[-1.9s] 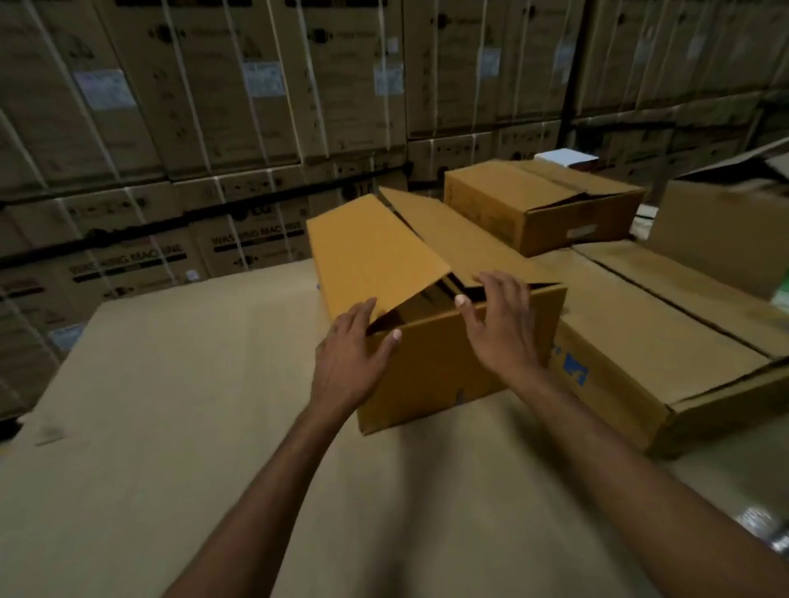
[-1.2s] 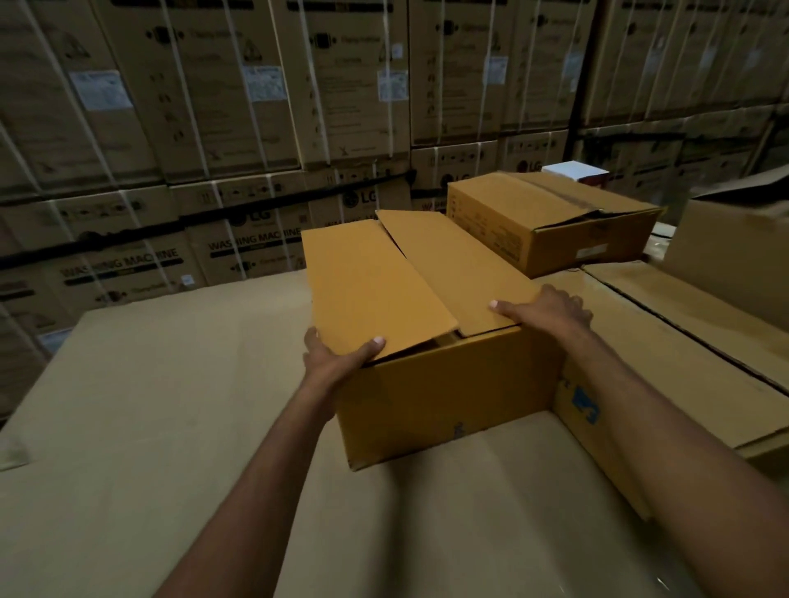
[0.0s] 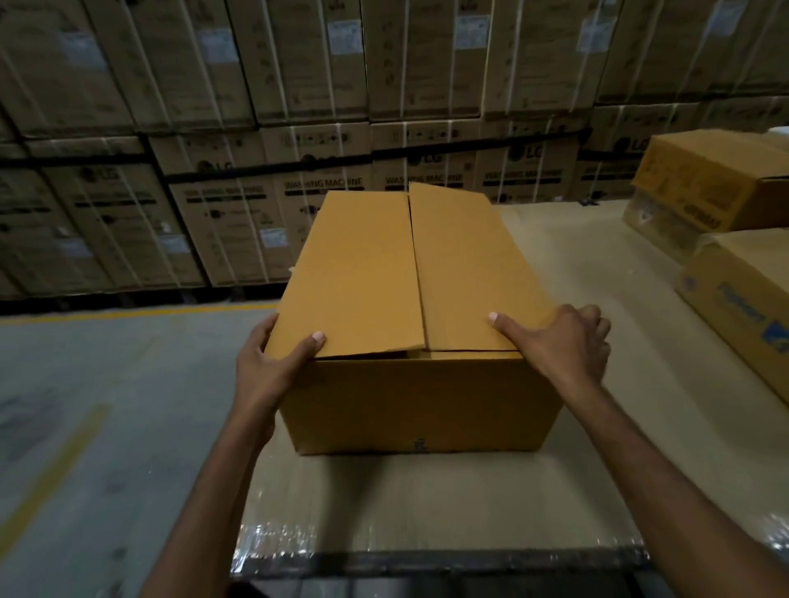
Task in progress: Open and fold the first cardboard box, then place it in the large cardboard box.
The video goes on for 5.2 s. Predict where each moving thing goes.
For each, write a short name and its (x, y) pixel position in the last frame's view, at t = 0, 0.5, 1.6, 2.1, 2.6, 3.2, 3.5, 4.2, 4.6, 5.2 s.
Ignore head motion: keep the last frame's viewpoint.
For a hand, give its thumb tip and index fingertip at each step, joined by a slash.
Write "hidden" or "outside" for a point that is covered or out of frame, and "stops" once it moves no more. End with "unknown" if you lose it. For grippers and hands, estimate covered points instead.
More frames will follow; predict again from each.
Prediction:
large yellow-brown cardboard box: (417, 323) (422, 324) (412, 331) (414, 339) (406, 322) (404, 332) (412, 335) (437, 345) (461, 363) (441, 380)
left hand: (316, 331)/(277, 312) (350, 351)/(318, 300) (205, 354)/(153, 358) (410, 242)/(427, 262) (593, 241)/(593, 263) (494, 266)/(481, 255) (449, 255)/(440, 257) (463, 214)/(429, 202) (509, 373)/(453, 370) (455, 373)/(437, 346)
right hand: (495, 313)/(556, 322) (412, 335)/(413, 307) (277, 337)/(265, 318) (418, 319)/(421, 294) (589, 285)/(605, 246) (540, 270)/(534, 269) (483, 250)/(482, 263) (527, 193)/(531, 215) (558, 375)/(545, 385) (492, 349)/(476, 335)

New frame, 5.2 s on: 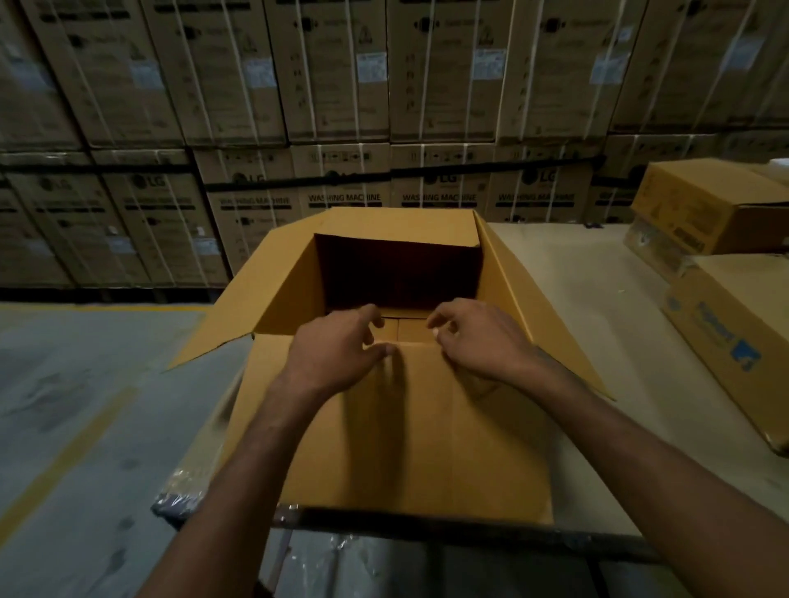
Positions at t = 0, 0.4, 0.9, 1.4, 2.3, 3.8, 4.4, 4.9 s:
large yellow-brown cardboard box: (397, 351) (394, 328) (386, 298) (398, 311) (496, 313) stops
flat cardboard box with blue Flipkart logo: (736, 335) (736, 335) (736, 335) (736, 335) (736, 335) (736, 335) outside outside
left hand: (395, 335)/(385, 315) (368, 283)/(378, 250) (374, 231)/(374, 188) (363, 212)/(358, 195) (378, 245)/(378, 232) outside/(780, 297) outside outside
right hand: (433, 323)/(423, 312) (419, 267)/(412, 243) (417, 230)/(417, 196) (423, 221)/(424, 193) (427, 258)/(428, 240) outside outside outside

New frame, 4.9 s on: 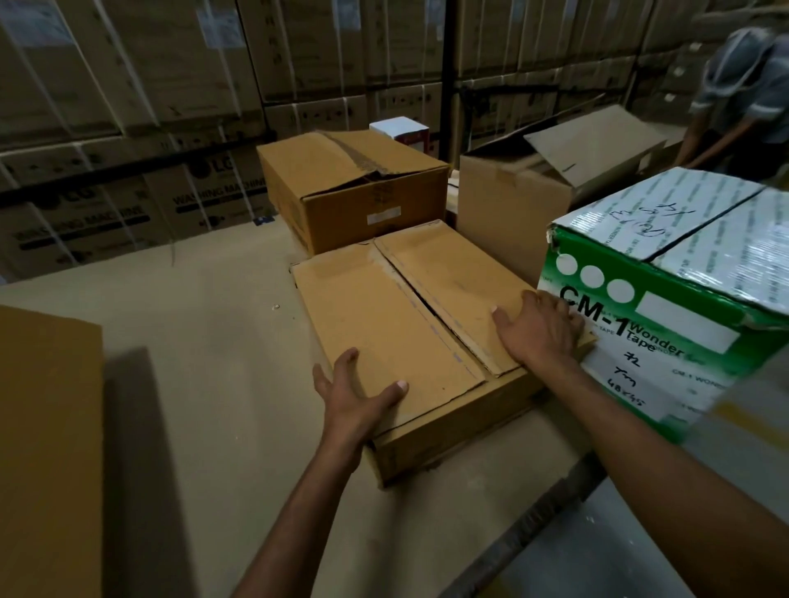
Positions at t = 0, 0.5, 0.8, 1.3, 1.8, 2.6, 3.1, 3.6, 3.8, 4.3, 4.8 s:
flat cardboard box with blue Flipkart logo: (432, 345) (422, 344) (412, 364) (386, 398) (289, 444) (139, 385) hidden hidden hidden outside outside
left hand: (405, 381)/(360, 350) (389, 388)/(347, 357) (346, 405)/(333, 383) (296, 433)/(267, 417) (201, 495)/(140, 453) outside unknown
right hand: (498, 308)/(529, 298) (510, 317)/(535, 309) (499, 340)/(545, 335) (444, 384)/(487, 363) (362, 432)/(421, 377) (333, 465)/(409, 322) outside/(27, 249) unknown

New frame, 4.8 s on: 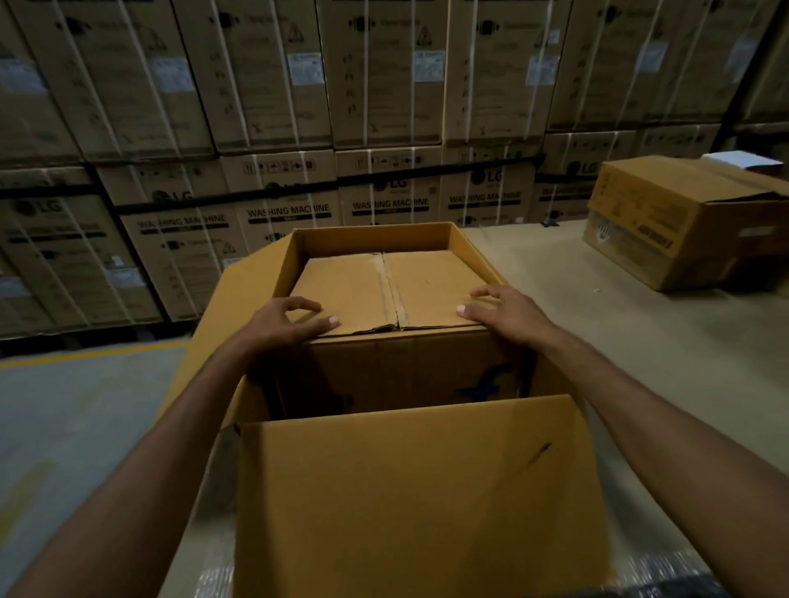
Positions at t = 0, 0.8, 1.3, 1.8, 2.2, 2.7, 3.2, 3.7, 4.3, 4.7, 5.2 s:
flat cardboard box with blue Flipkart logo: (394, 327) (393, 331) (385, 332) (363, 327) (369, 330) (383, 331) (403, 326) (391, 330) (394, 328) (397, 317) (393, 348)
left hand: (338, 318)/(323, 308) (334, 361)/(331, 341) (329, 328)/(332, 326) (251, 253)/(254, 246) (220, 264)/(227, 249) (385, 327)/(396, 331) (494, 315)/(519, 294) (442, 327)/(444, 312) (385, 286)/(381, 290) (396, 298)/(392, 314) (409, 363)/(401, 357)
right hand: (459, 304)/(470, 292) (384, 342)/(394, 352) (386, 321)/(388, 321) (290, 298)/(265, 276) (288, 319)/(268, 310) (397, 334)/(408, 319) (516, 281)/(522, 261) (467, 311)/(468, 296) (424, 275)/(432, 292) (469, 303)/(459, 313) (457, 350)/(452, 331)

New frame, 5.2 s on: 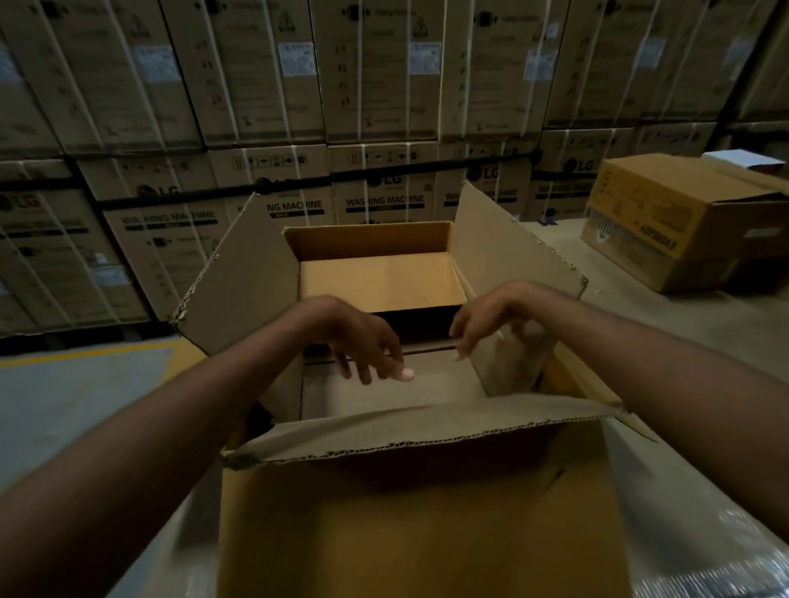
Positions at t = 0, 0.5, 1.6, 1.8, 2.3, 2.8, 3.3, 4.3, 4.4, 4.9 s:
flat cardboard box with blue Flipkart logo: (392, 358) (390, 359) (385, 346) (381, 349) (383, 349) (384, 340) (386, 333) (408, 322) (414, 320) (442, 324)
left hand: (410, 377)/(400, 368) (382, 348)/(370, 306) (324, 260)/(318, 222) (329, 271)/(323, 236) (292, 279)/(293, 242) (251, 263)/(251, 243) (228, 290)/(225, 255) (569, 301)/(518, 310) (596, 354)/(542, 347) (553, 372)/(518, 369)
right hand: (461, 359)/(454, 337) (435, 344)/(415, 302) (416, 252)/(416, 204) (417, 252)/(420, 210) (455, 271)/(461, 257) (516, 266)/(524, 243) (518, 277)/(522, 258) (556, 276)/(542, 248) (560, 274)/(542, 250) (568, 282)/(550, 268)

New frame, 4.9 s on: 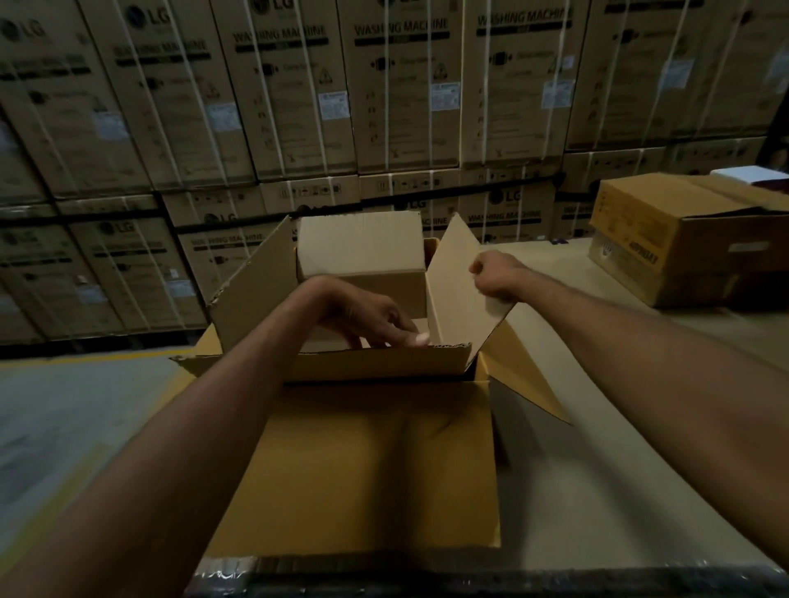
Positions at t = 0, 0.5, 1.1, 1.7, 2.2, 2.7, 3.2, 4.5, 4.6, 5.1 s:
flat cardboard box with blue Flipkart logo: (367, 308) (347, 315) (325, 309) (330, 312) (340, 314) (350, 310) (347, 309) (347, 314) (345, 312) (341, 312)
left hand: (418, 337)/(415, 342) (256, 291)/(268, 278) (176, 307)/(184, 295) (250, 314)/(270, 282) (341, 340)/(348, 331) (409, 326)/(408, 336) (345, 337)/(347, 330) (222, 298)/(225, 285) (216, 300)/(221, 288) (310, 299)/(303, 297)
right hand: (485, 282)/(477, 271) (352, 315)/(345, 288) (217, 348)/(206, 338) (366, 348)/(376, 336) (399, 302)/(399, 292) (480, 277)/(479, 275) (461, 280)/(472, 273) (470, 293)/(481, 284) (472, 293)/(483, 288) (411, 299)/(406, 290)

